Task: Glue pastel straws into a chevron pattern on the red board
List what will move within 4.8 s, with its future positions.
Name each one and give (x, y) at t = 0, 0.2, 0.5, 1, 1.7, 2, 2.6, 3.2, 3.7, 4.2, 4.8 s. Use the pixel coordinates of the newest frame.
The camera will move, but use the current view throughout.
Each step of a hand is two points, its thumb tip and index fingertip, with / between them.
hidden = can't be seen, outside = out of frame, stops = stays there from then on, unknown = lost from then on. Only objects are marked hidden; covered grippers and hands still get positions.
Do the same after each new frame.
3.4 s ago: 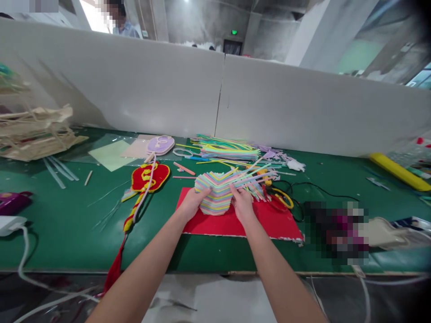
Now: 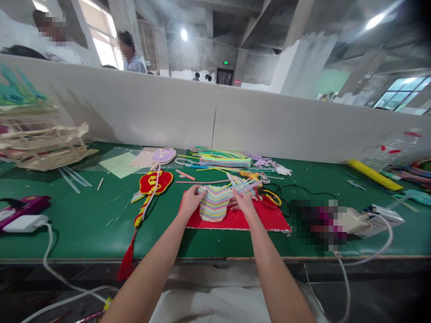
pastel striped chevron craft piece: (216, 202) (215, 213) stops
pale pink pipe-cleaner straw: hidden hidden hidden hidden (242, 153) (245, 172) (232, 198) (227, 202) stops
left hand: (203, 187)/(202, 185) (204, 189)/(201, 185) (205, 191)/(202, 186) (199, 196)/(202, 191) (199, 199)/(201, 195) unknown
right hand: (232, 189)/(232, 197) (238, 191)/(239, 198) (230, 172)/(231, 169) unknown

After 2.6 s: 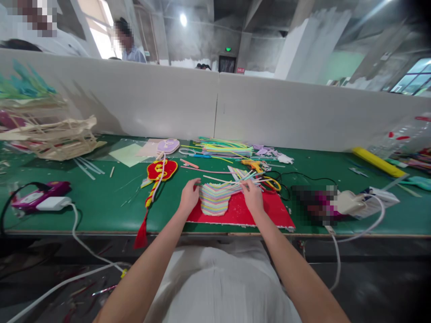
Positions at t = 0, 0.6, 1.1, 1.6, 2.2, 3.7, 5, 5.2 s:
pale pink pipe-cleaner straw: (232, 183) (228, 186) (226, 187) (225, 188) (227, 187) (227, 186) (223, 190) (223, 189)
left hand: (202, 184)/(200, 178) (203, 183)/(203, 180) (207, 186)/(205, 187) (205, 183)/(206, 186) (209, 185)/(208, 186) (202, 182)/(201, 183) (215, 191)/(216, 193) (214, 191)/(215, 192)
right hand: (242, 185)/(240, 185) (236, 188)/(233, 188) (226, 190)/(224, 191) (225, 191)/(221, 192) (227, 189)/(226, 192) (231, 188)/(228, 189) (226, 191)/(222, 192) (225, 191)/(222, 192)

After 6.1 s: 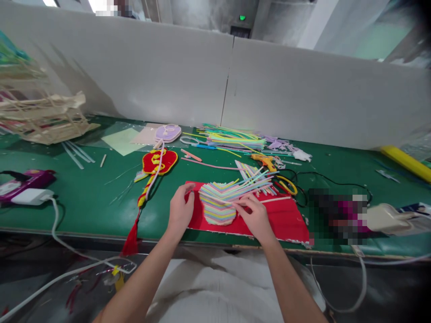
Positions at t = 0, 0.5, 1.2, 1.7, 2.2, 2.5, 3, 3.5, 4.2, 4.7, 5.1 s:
pale pink pipe-cleaner straw: (241, 204) (240, 208) (242, 211) (242, 205) (234, 201) (248, 193) (246, 195) (246, 194) (240, 206) stops
left hand: (192, 193)/(195, 187) (202, 199)/(201, 186) (202, 202)/(204, 190) (206, 202)/(210, 190) (189, 194)/(196, 186) (201, 189)/(203, 190) (207, 186)/(206, 187) (206, 183)/(204, 179) (198, 197)/(198, 185) (213, 215)/(212, 197) (213, 216)/(212, 198)
right hand: (236, 204)/(233, 205) (233, 209)/(231, 211) (235, 212)/(234, 214) (234, 206)/(232, 208) (230, 202)/(231, 204) (245, 193)/(244, 194) (243, 195)/(243, 196) (243, 195)/(242, 198) (230, 205)/(231, 208) (228, 206)/(228, 209) (227, 207)/(227, 209)

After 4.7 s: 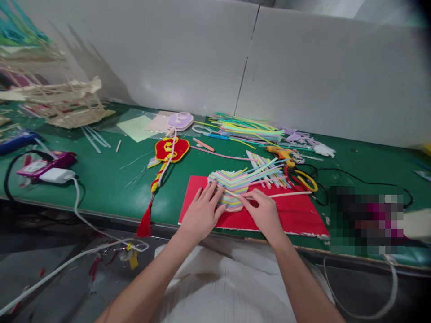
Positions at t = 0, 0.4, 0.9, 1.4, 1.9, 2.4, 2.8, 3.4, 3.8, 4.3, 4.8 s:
pale pink pipe-cleaner straw: (253, 198) (252, 198) (254, 194) (253, 195) (253, 195) (252, 193) (252, 194) (252, 194) (251, 193) (249, 185) (247, 180)
right hand: (241, 197)/(241, 200) (240, 198)/(240, 201) (242, 193)/(241, 197) (242, 193)/(241, 198) (237, 192)/(233, 191) (236, 192)/(232, 192) (236, 193)/(232, 194) (236, 192)/(232, 192) stops

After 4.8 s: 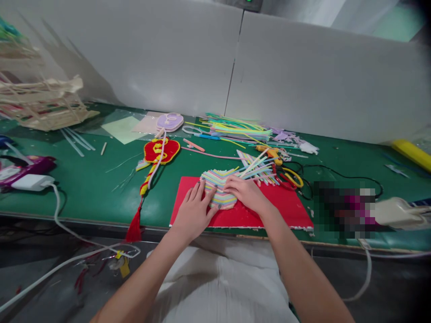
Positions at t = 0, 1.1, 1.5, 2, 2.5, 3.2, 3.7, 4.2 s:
yellow-orange hot glue gun: (270, 153) (270, 153) (270, 153) (270, 153) (270, 153) (270, 153) (273, 152) (306, 129)
right hand: (225, 189)/(222, 193) (243, 185)/(238, 186) (245, 184)/(239, 184) (245, 182)/(243, 185) (245, 183)/(244, 186) (275, 157)/(273, 159) (275, 155)/(278, 153) (303, 137)/(307, 137)

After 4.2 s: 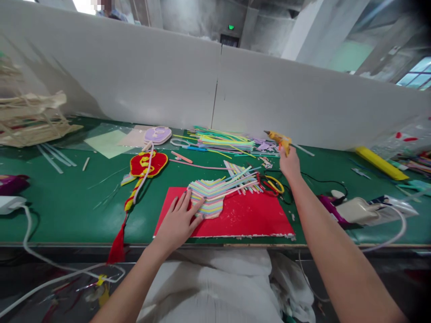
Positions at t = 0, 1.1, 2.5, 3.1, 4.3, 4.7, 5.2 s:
pale pink pipe-cleaner straw: (229, 191) (224, 192) (212, 183) stops
yellow-orange hot glue gun: (281, 141) (246, 176) (234, 188) (235, 188) (243, 187) (246, 188) (250, 188)
left hand: (201, 215)/(205, 199) (207, 198)/(209, 201) (198, 194)/(201, 192) stops
right hand: (280, 148)/(284, 148) (242, 187)/(252, 179) (242, 199)/(242, 188) (243, 199)/(243, 188) (250, 199)/(251, 188) (254, 200)/(254, 189) (257, 201)/(258, 189)

